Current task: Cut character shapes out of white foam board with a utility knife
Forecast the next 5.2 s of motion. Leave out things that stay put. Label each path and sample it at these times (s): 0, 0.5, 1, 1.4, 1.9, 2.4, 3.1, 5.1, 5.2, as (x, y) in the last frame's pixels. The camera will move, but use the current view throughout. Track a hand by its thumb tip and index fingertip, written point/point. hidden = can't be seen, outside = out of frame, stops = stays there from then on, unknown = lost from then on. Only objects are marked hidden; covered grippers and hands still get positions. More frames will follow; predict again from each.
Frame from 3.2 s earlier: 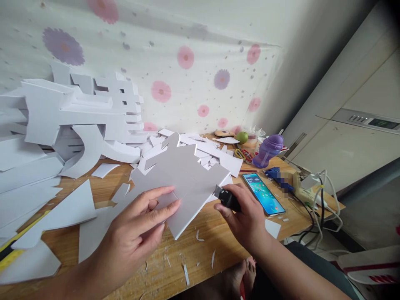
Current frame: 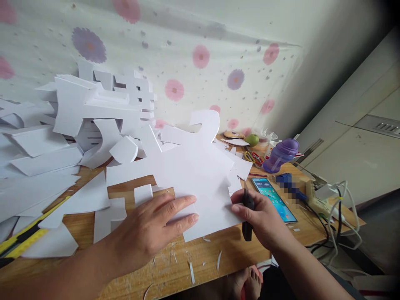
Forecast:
white foam board character cutout: (191, 172) (209, 170) (184, 176) (180, 192) (189, 228) (195, 246) (195, 234) (190, 242) (190, 242)
black utility knife: (248, 215) (252, 218) (233, 232) (266, 232) (313, 249) (273, 260) (293, 260) hidden hidden
left hand: (172, 217)/(195, 217) (175, 225)/(191, 219) (166, 194)/(179, 185) (156, 185)/(159, 183) (157, 182)/(156, 179) outside/(154, 243) (156, 278)/(158, 247) (154, 270)/(149, 255) (154, 272)/(148, 256)
right hand: (230, 205)/(232, 202) (244, 195)/(248, 194) (220, 218)/(217, 215) (250, 228)/(246, 229) (294, 232)/(278, 225) (263, 274)/(252, 254) (270, 258)/(262, 212) unknown

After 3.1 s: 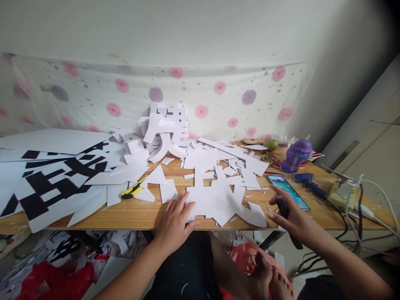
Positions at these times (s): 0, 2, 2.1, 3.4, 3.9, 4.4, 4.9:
white foam board character cutout: (217, 198) (214, 199) (214, 199) (214, 199) (225, 180) (219, 179) (217, 180)
black utility knife: (286, 217) hidden hidden (298, 187) (246, 198) (230, 201) (226, 199)
left hand: (194, 219)/(195, 204) (194, 212)/(191, 204) (194, 213)/(190, 205) (219, 228)/(222, 218) (212, 221)/(219, 213) (210, 214)/(217, 213) (209, 213)/(216, 212)

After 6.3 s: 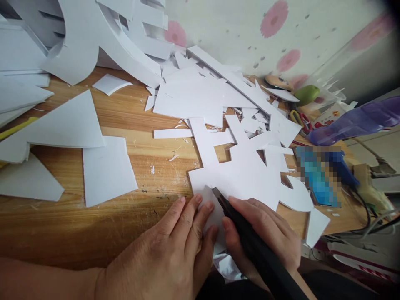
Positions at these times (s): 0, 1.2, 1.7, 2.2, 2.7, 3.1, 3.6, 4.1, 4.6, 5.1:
white foam board character cutout: (244, 173) (242, 178) (236, 180) (232, 184) (232, 185) (231, 185) (232, 185) (234, 184) stops
black utility knife: (256, 248) (350, 228) (297, 157) (284, 160) (284, 160) (278, 154) (278, 153) (278, 155) (279, 154) (282, 154)
left hand: (209, 260)/(216, 226) (208, 262)/(215, 229) (210, 250)/(224, 221) (209, 237)/(219, 219) (209, 233)/(219, 217) (208, 246)/(222, 219) (209, 242)/(218, 219) (206, 241)/(216, 219) (206, 240)/(216, 219) (208, 246)/(215, 218)
right hand: (232, 217)/(232, 203) (319, 216)/(320, 182) (253, 160)/(252, 164) (241, 162)/(241, 167) (235, 163)/(238, 168) (225, 165)/(233, 169) (229, 163)/(235, 169) (232, 163)/(238, 169) (234, 161)/(239, 168) (237, 160)/(242, 166)

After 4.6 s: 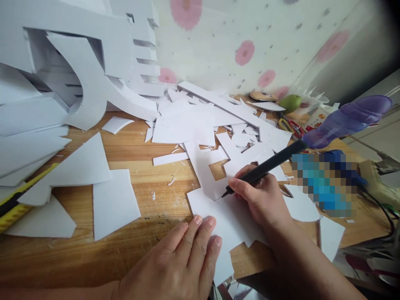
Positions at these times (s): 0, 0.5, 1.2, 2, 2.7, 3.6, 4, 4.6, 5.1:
white foam board character cutout: (233, 202) (233, 201) (233, 200) (241, 200) (241, 187) stops
black utility knife: (266, 168) (270, 168) (277, 166) (343, 219) (318, 247) (305, 256) (306, 262) (295, 260) (300, 266)
left hand: (209, 267)/(219, 242) (212, 273)/(218, 241) (207, 273)/(217, 243) (214, 269)/(221, 240) (216, 276)/(222, 241) (218, 278)/(223, 242) (218, 276)/(223, 242) (220, 275)/(222, 240) (218, 281)/(223, 241)
right hand: (227, 179)/(234, 185) (231, 178)/(237, 183) (238, 175)/(244, 178) (273, 194)/(285, 195) (247, 207)/(253, 198) (244, 210)/(246, 206) (244, 213)/(246, 210) (250, 223)/(251, 219) (256, 232)/(256, 226)

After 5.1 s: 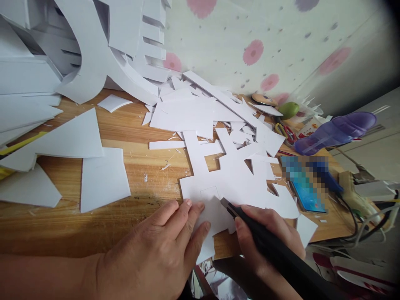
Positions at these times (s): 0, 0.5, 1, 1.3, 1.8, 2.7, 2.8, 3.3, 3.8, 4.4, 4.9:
white foam board character cutout: (230, 178) (233, 179) (232, 184) (229, 185) (227, 184) (226, 185) (226, 185) (228, 189) (230, 187) stops
black utility knife: (275, 248) (285, 256) (324, 229) (293, 202) (282, 195) (279, 196) (278, 195) (281, 192) (277, 191) (279, 189) (276, 187)
left hand: (199, 261)/(208, 225) (193, 261)/(206, 227) (194, 258)/(207, 227) (194, 254)/(209, 226) (196, 254)/(210, 225) (196, 251)/(209, 226) (197, 250)/(209, 226) (196, 246)/(208, 225) (195, 247)/(207, 228) (193, 248)/(206, 230) (196, 254)/(209, 229)
right hand: (240, 218)/(241, 213) (245, 222)/(245, 216) (278, 218)/(270, 195) (241, 200)/(244, 204) (229, 196)/(236, 203) (225, 200)/(234, 208) (225, 200)/(234, 208) (227, 196)/(236, 205) (225, 196)/(237, 205) (228, 198)/(238, 203) (234, 193)/(243, 199)

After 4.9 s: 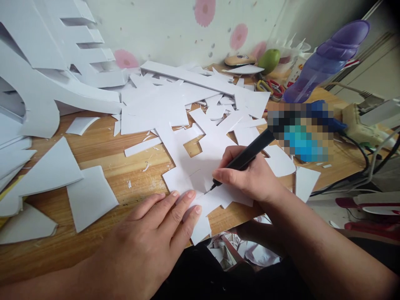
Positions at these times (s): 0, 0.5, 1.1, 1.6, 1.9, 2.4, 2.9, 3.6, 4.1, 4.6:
black utility knife: (251, 152) (256, 143) (255, 140) (259, 155) (255, 157) (252, 160) (248, 163) (252, 161) (248, 161) (249, 156)
right hand: (211, 172)/(223, 174) (214, 168)/(227, 171) (216, 165)/(226, 168) (219, 167)/(227, 171) (209, 174)/(218, 178) (207, 176)/(216, 182) (203, 179)/(215, 184) (205, 177)/(216, 183) (202, 181)/(214, 185) (206, 176)/(218, 180)

